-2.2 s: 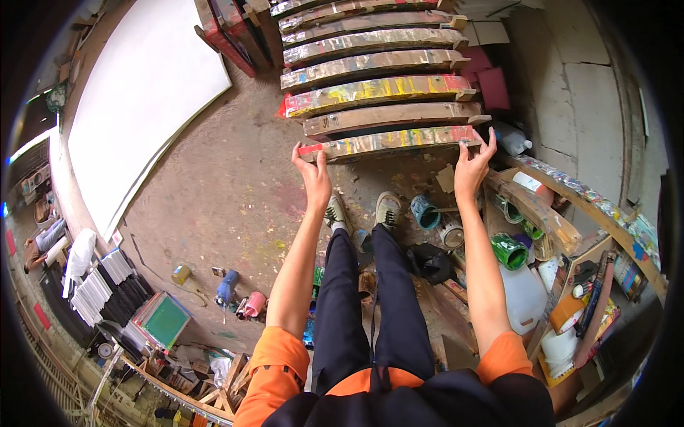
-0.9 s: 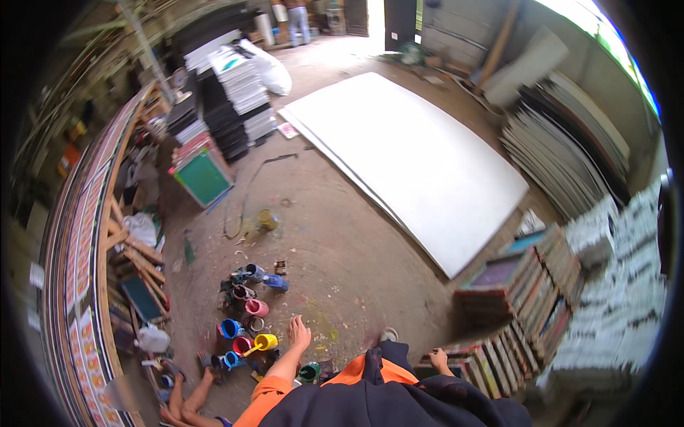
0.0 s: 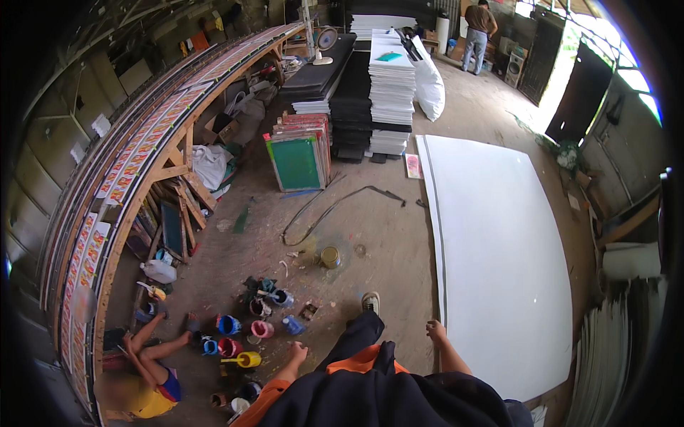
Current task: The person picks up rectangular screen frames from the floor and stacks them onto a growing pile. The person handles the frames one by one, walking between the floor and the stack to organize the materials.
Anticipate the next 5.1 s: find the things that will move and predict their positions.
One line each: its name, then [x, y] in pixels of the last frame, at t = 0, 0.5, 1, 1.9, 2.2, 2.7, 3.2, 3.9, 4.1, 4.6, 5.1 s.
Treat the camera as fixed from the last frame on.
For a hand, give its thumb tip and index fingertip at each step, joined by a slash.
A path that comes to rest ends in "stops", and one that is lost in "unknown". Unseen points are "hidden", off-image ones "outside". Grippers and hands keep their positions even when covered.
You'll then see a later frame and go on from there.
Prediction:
left hand: [308, 347]/[301, 342] [336, 253]/[329, 251] [326, 258]/[319, 260] [244, 190]/[242, 193] [235, 172]/[232, 175] [231, 137]/[231, 139] [250, 110]/[249, 111] [271, 82]/[270, 83] [276, 79]/[276, 79] [286, 69]/[286, 70] [309, 53]/[309, 54]
right hand: [427, 326]/[428, 324] [445, 276]/[447, 278] [395, 178]/[397, 181] [302, 150]/[302, 152] [279, 151]/[279, 154] [274, 138]/[276, 139] [280, 118]/[282, 119] [296, 79]/[298, 82] [305, 85]/[307, 87] [316, 73]/[316, 75] [330, 65]/[330, 67]

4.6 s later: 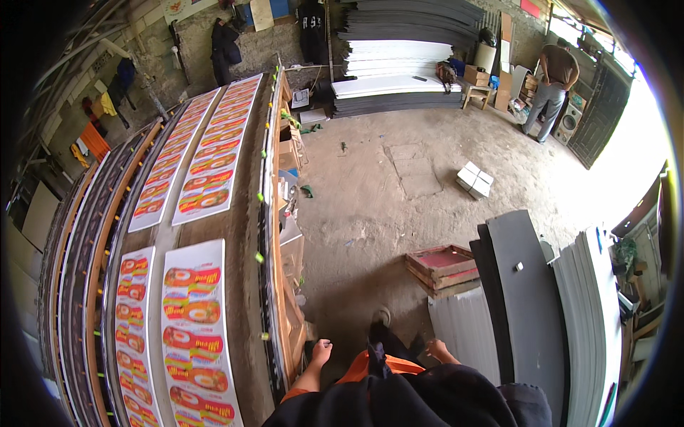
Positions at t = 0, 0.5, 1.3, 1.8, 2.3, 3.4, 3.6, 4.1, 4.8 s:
plain wooden frame with dark red screen: [441, 262] [441, 262] [441, 262] [441, 262] [453, 253] [440, 235] [437, 231] [416, 221] [401, 306]
red-edged wooden frame with patterned red screen: [447, 278] [447, 278] [447, 278] [447, 278] [460, 260] [448, 241] [447, 234] [415, 224] [363, 303]
left hand: [331, 344]/[327, 342] [352, 230]/[350, 227] [424, 201]/[425, 201] [450, 269]/[453, 271] [450, 251]/[450, 253] [442, 229]/[444, 224] [439, 221]/[441, 219] [420, 207]/[422, 215] [389, 287]/[404, 301]
right hand: [425, 345]/[425, 344] [431, 278]/[431, 279] [426, 273]/[428, 276] [440, 286]/[447, 292] [437, 254]/[449, 260] [437, 233]/[445, 241] [432, 224]/[440, 232] [402, 205]/[407, 218] [358, 297]/[349, 319]

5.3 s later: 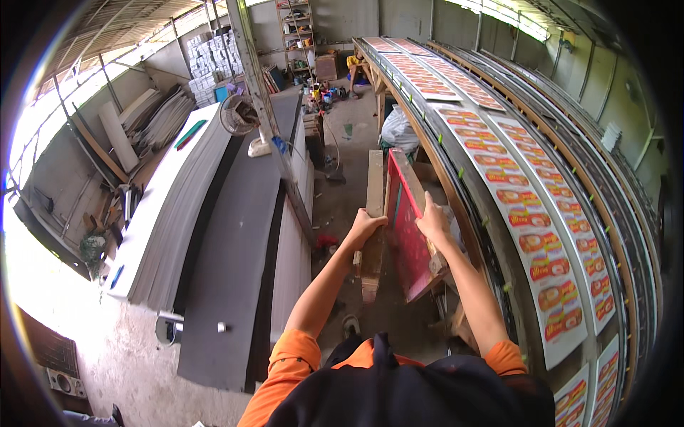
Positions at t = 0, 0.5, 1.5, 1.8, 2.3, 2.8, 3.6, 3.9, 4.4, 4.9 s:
plain wooden frame with dark red screen: [373, 226] [366, 147] [345, 88] [337, 77] [316, 71] [296, 68] [269, 62] [260, 65] stops
red-edged wooden frame with patterned red screen: [413, 225] [395, 145] [360, 77] [350, 68] [331, 60] [308, 57] [279, 54] [268, 57] [259, 56] [260, 56]
left hand: [385, 218]/[381, 219] [375, 137]/[366, 137] [349, 81]/[342, 85] [341, 71]/[334, 75] [320, 65]/[315, 69] [299, 63]/[292, 67] [270, 58]/[266, 62] [261, 61]/[258, 65] [255, 61]/[252, 65] [259, 62]/[258, 65]
right hand: [422, 218]/[431, 191] [403, 142]/[410, 125] [364, 79]/[366, 70] [352, 70]/[353, 61] [334, 60]/[332, 54] [310, 57]/[307, 53] [280, 54]/[278, 50] [269, 57]/[267, 54] stops

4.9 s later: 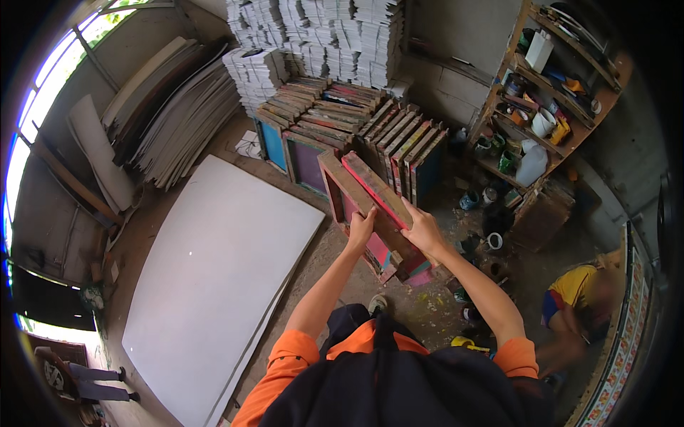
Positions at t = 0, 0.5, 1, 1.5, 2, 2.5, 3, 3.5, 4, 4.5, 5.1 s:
plain wooden frame with dark red screen: [362, 218] [398, 173] [423, 166] [432, 178] [434, 179] [440, 170] [437, 166] [437, 166] [439, 175] stops
red-edged wooden frame with patterned red screen: [390, 210] [412, 185] [428, 177] [434, 184] [437, 184] [438, 177] [433, 171] stops
left hand: [373, 207]/[368, 211] [411, 176]/[407, 186] [429, 168]/[427, 177] [432, 177]/[433, 188] [435, 177]/[435, 187] [438, 170]/[440, 180] [435, 166]/[436, 174] [423, 196]/[413, 194] [426, 192]/[410, 188] [426, 188]/[408, 183] [427, 246]/[407, 249]
right hand: [405, 231]/[406, 197] [437, 188]/[429, 164] [453, 170]/[442, 153] [453, 169]/[440, 160] [452, 167]/[439, 163] [451, 157]/[438, 156] [444, 151]/[434, 149] [458, 153]/[456, 142] [458, 151]/[459, 138] [457, 150]/[461, 138] [455, 198]/[450, 192]

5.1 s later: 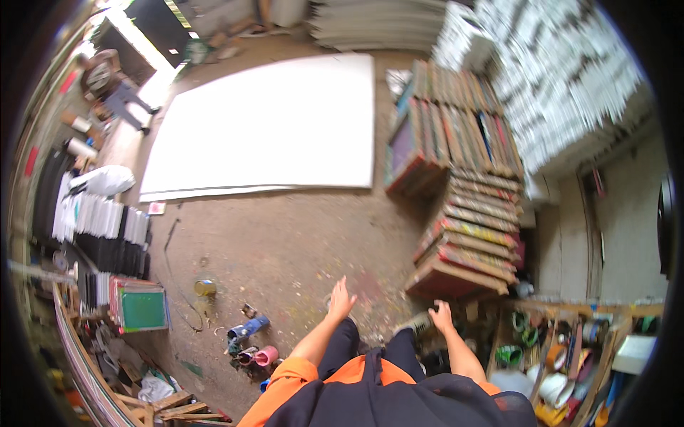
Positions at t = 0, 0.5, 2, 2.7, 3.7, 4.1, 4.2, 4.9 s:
left hand: [354, 297]/[342, 277] [260, 324]/[253, 326] [178, 271]/[181, 278] [168, 289]/[173, 293] [150, 365]/[152, 368] [140, 376]/[143, 378] [135, 373]/[137, 375] [112, 347]/[114, 348]
right hand: [430, 310]/[436, 301] [350, 258]/[352, 252] [180, 201]/[181, 202] [142, 252]/[144, 253] [140, 321]/[142, 321] [131, 333]/[133, 333] [136, 331]/[137, 331] [121, 318]/[123, 317]

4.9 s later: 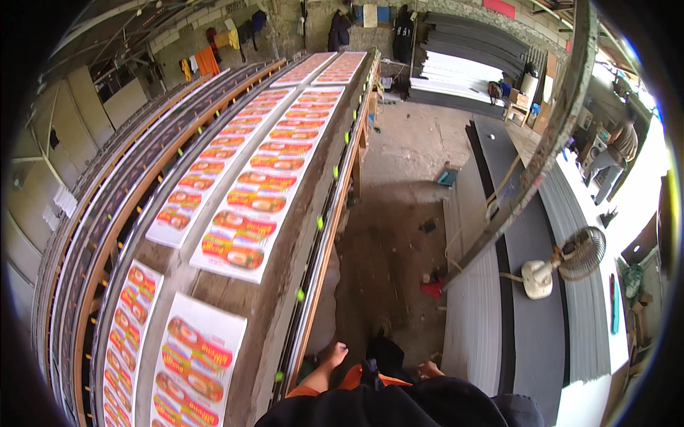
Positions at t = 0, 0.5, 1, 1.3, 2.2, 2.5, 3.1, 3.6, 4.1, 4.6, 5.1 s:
left hand: [347, 348]/[342, 345] [359, 261]/[355, 259] [365, 202]/[361, 202] [375, 181]/[372, 182] [401, 126]/[401, 127] [418, 122]/[419, 123] [456, 131]/[458, 134] [464, 155]/[466, 159] [461, 157]/[462, 163] [449, 154]/[449, 154] [443, 151]/[445, 154]
right hand: [415, 367]/[414, 367] [406, 267]/[407, 269] [431, 231]/[430, 232] [436, 206]/[436, 208] [436, 169]/[438, 173] [431, 155]/[432, 159] [436, 149]/[436, 154] [442, 158]/[441, 161] [446, 160]/[446, 162] [433, 146]/[433, 147] [427, 138]/[428, 139]

